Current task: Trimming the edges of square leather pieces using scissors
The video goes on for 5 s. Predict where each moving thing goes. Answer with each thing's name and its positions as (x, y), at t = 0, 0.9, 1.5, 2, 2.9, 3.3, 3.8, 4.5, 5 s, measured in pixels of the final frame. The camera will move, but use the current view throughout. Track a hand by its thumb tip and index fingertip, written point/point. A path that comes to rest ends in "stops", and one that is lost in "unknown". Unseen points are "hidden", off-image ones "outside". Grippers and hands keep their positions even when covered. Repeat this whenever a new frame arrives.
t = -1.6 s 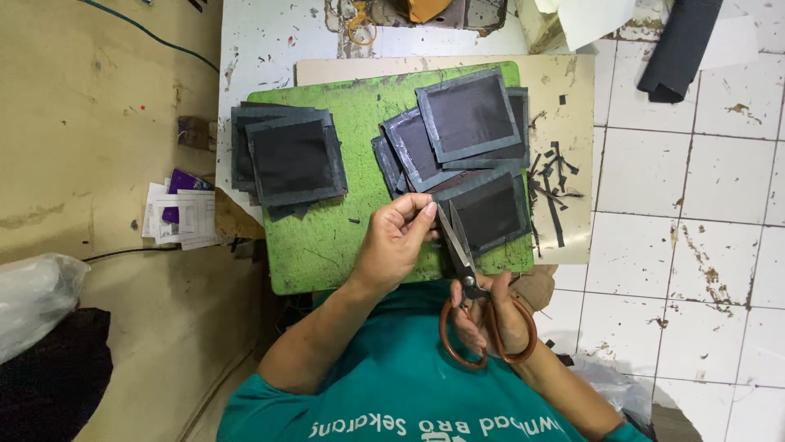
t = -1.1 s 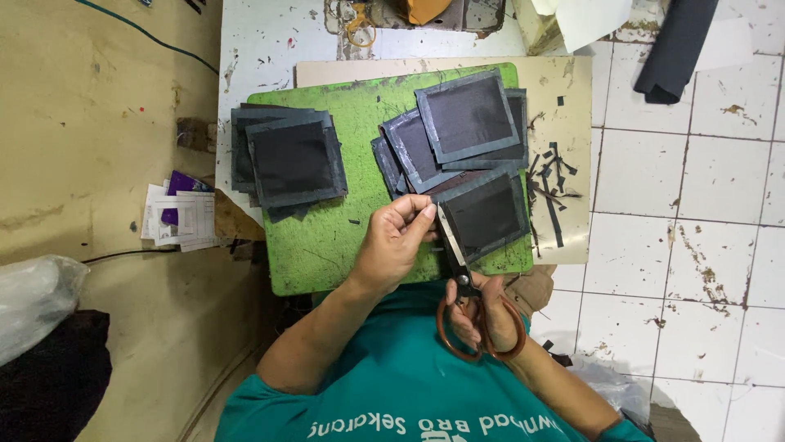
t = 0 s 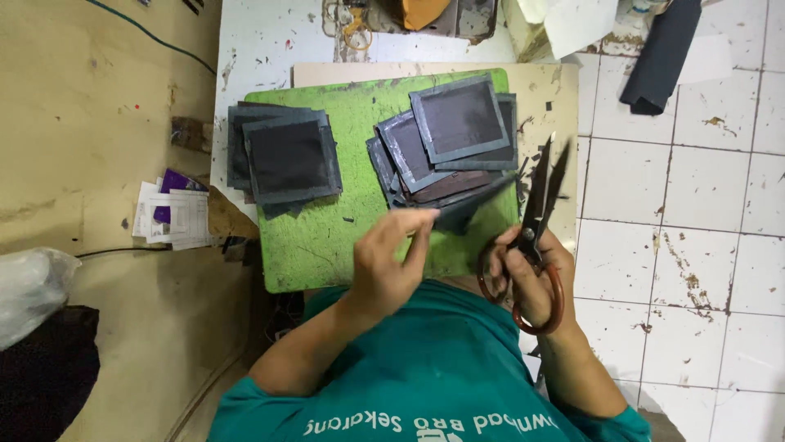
large scissors with brown handles: (529, 236) (476, 273) (488, 292) (465, 288) (462, 284) (504, 279) (473, 304) (461, 301) (469, 303)
black square leather piece: (471, 203) (461, 200) (472, 233) (479, 226) (483, 226) (464, 222) (480, 228) (483, 232) (489, 236)
left hand: (429, 226)/(437, 213) (419, 212)/(419, 195) (427, 219)/(430, 199) (430, 211)/(436, 201) (436, 216)/(438, 209) (424, 217)/(430, 211) (433, 226)/(441, 219) (437, 226)/(447, 218) (444, 227)/(455, 216)
right hand: (508, 249)/(499, 239) (489, 290)/(454, 290) (519, 292)/(465, 313) (502, 288)/(442, 309) (490, 293)/(441, 298) (538, 296)/(474, 299) (513, 310)/(451, 324) (498, 309)/(439, 317) (488, 315)/(448, 323)

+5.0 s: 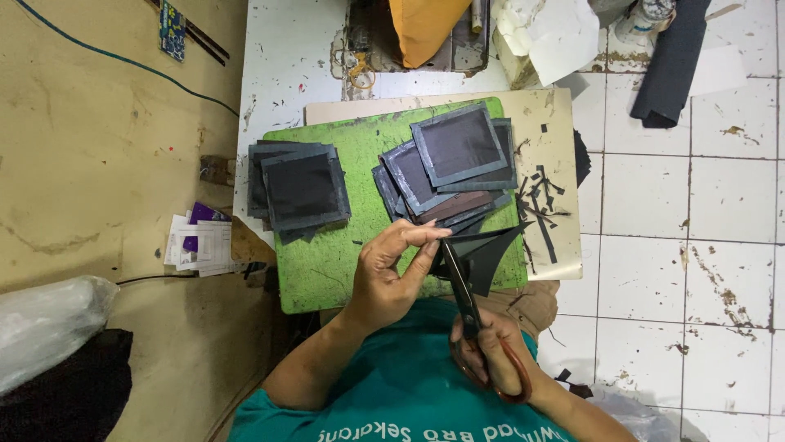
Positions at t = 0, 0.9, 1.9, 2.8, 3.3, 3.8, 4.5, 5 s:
large scissors with brown handles: (469, 318) (481, 313) (500, 274) (511, 298) (493, 325) (496, 328) (498, 330) (503, 326)
black square leather piece: (480, 253) (471, 259) (452, 287) (447, 304) (450, 314) (452, 314) (453, 320) (455, 313)
left hand: (438, 245)/(447, 235) (439, 248)/(446, 241) (441, 276)/(451, 273) (445, 275)/(454, 272) (450, 288)/(454, 285) (452, 288)/(457, 285) (450, 291)/(456, 290) (451, 287)/(459, 284)
right hand: (486, 329)/(449, 338) (498, 320)/(465, 336) (454, 278)/(469, 270) (481, 286)/(499, 274) (477, 326)/(471, 316) (482, 328)/(476, 327) (480, 335)/(469, 314) (484, 334)/(483, 331)

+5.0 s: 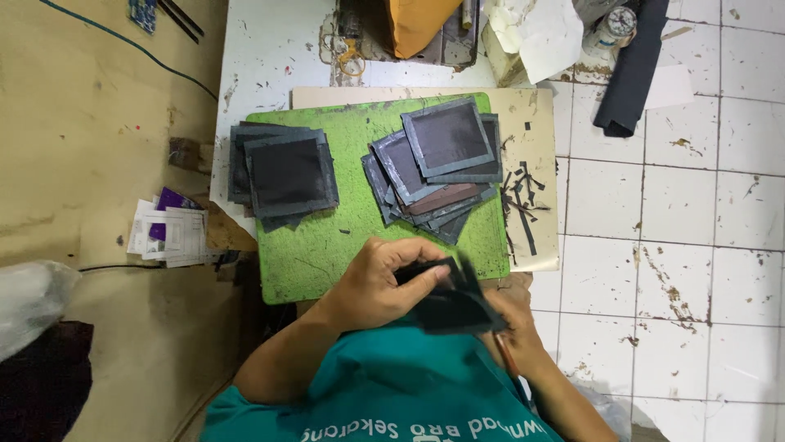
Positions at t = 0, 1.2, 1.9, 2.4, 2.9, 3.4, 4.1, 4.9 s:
large scissors with brown handles: (488, 314) (525, 255) (518, 244) (550, 227) (589, 244) (604, 244) (487, 243) (532, 232)
black square leather piece: (450, 298) (453, 273) (449, 259) (469, 237) (502, 239) (513, 237) (405, 250) (281, 175)
left hand: (447, 273)/(454, 270) (446, 247)/(450, 237) (442, 220)/(448, 233) (456, 225)/(458, 217) (461, 192)/(462, 195) (471, 184)/(490, 175) (384, 219)/(387, 225) (388, 209)/(374, 176)
right hand: (470, 322)/(468, 320) (479, 257)/(497, 248) (471, 250)/(492, 237) (502, 228)/(524, 218) (543, 238)/(567, 235) (556, 236)/(580, 233) (450, 252)/(468, 240) (490, 241)/(506, 235)

